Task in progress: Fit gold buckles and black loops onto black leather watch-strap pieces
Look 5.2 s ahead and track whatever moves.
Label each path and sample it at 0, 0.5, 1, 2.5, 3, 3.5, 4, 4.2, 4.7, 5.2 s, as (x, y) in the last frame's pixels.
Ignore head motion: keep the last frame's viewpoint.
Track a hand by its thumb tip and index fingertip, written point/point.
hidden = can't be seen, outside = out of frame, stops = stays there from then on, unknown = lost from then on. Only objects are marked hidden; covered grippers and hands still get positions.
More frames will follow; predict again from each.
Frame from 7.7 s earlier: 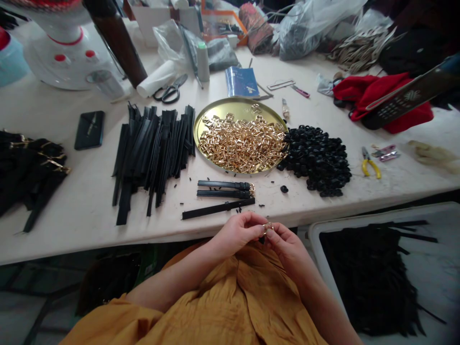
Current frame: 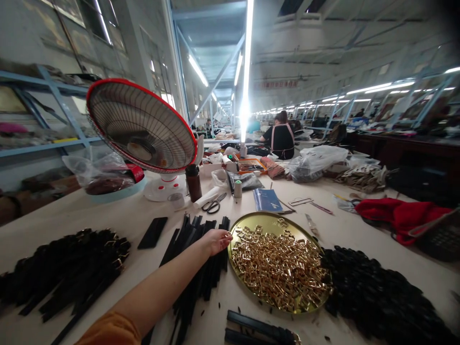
gold buckle: (231, 236) (247, 207) hidden (254, 198) stops
gold buckle: hidden hidden hidden hidden hidden hidden (303, 281) (306, 287) outside outside
left hand: (228, 227)/(231, 230) (249, 201)/(249, 203) (234, 243)/(235, 240) outside outside outside outside outside outside outside

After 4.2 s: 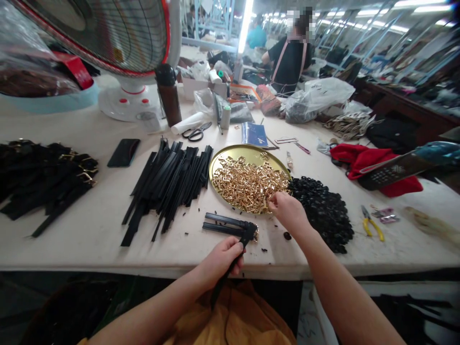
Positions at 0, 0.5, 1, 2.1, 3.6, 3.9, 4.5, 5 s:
black leather strap piece: (234, 259) (234, 262) (242, 252) (252, 266) (252, 267) (251, 269) (258, 272) (263, 268)
gold buckle: (270, 199) (256, 248) (260, 257) (269, 256) (267, 260) (257, 263) (256, 271) (258, 265)
left hand: (244, 243)/(241, 251) (258, 250)/(250, 256) (259, 256)/(251, 261) (254, 268)/(251, 283) (249, 271)/(250, 277) (255, 275)/(256, 279) (258, 276)/(252, 281) (266, 274)/(252, 275)
right hand: (271, 203)/(271, 206) (257, 255)/(254, 253) (258, 265)/(257, 260) (271, 258)/(271, 252) (269, 263)/(267, 257) (261, 263)/(263, 263) (269, 267)/(265, 277) (268, 272)/(263, 271)

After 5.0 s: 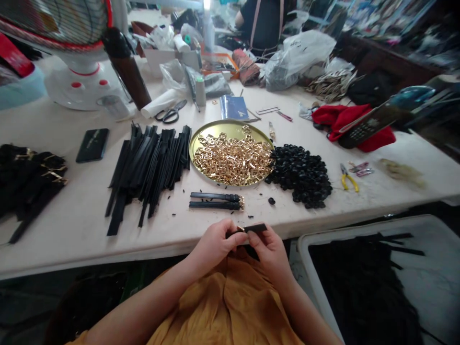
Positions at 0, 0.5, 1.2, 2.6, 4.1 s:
black leather strap piece: (246, 231) (244, 220) (244, 219) (247, 229) (244, 234)
small black loop: (272, 200) (270, 199) (256, 220) (253, 226) hidden
left hand: (248, 235)/(237, 238) (247, 220)/(246, 227) (243, 223)/(246, 221) (248, 231)/(247, 238) (247, 229)/(246, 230)
right hand: (249, 233)/(246, 233) (272, 200)/(271, 200) (256, 219)/(255, 216) (254, 227)/(253, 229) (248, 229)/(247, 227)

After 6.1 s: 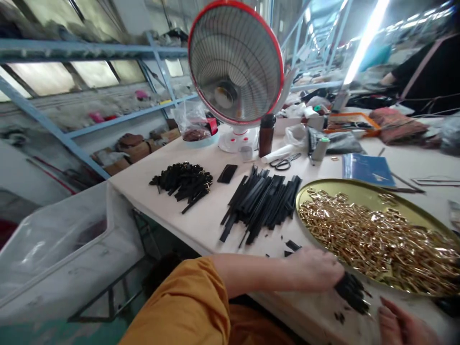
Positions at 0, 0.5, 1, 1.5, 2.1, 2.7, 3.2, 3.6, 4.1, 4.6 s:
bunch of black straps with gold buckles: (338, 278) (202, 193) (207, 191) stops
black leather strap piece: hidden hidden (249, 192) (327, 238) (357, 310) (357, 324) (348, 328) (335, 274) outside outside
small black loop: hidden hidden hidden hidden hidden (444, 299) (434, 328) outside outside outside
left hand: (332, 270)/(329, 268) (213, 197)/(212, 189) (258, 201)/(254, 199) (317, 224)/(307, 216) (384, 307)/(397, 308) (383, 315)/(403, 322) (365, 305)/(382, 310) (334, 259)/(336, 247) outside outside/(386, 341)

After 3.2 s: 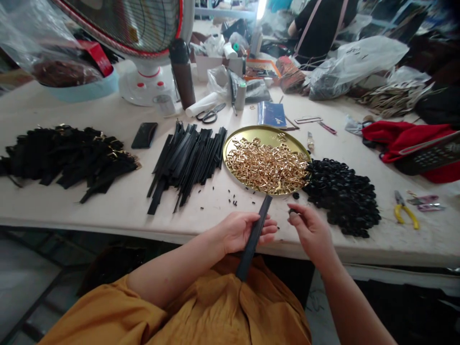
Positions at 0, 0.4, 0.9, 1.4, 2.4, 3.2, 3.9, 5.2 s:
black leather strap piece: (254, 238) (245, 206) (267, 257) (259, 255) (273, 235) (267, 234) (257, 206) (248, 218)
small black loop: (293, 213) (270, 262) (289, 230) (283, 234) (294, 230) (281, 229) hidden hidden
left hand: (263, 218)/(271, 216) (244, 195)/(246, 185) (268, 249)/(290, 257) (279, 232)/(272, 233) (273, 235)/(269, 237) (269, 234)/(264, 242) (264, 206)/(262, 215) (261, 220)/(264, 221)
right hand: (293, 214)/(290, 206) (272, 258)/(264, 254) (295, 228)/(288, 223) (287, 232)/(281, 226) (300, 230)/(297, 227) (282, 232)/(281, 223) (283, 197)/(280, 200) (258, 226)/(262, 216)

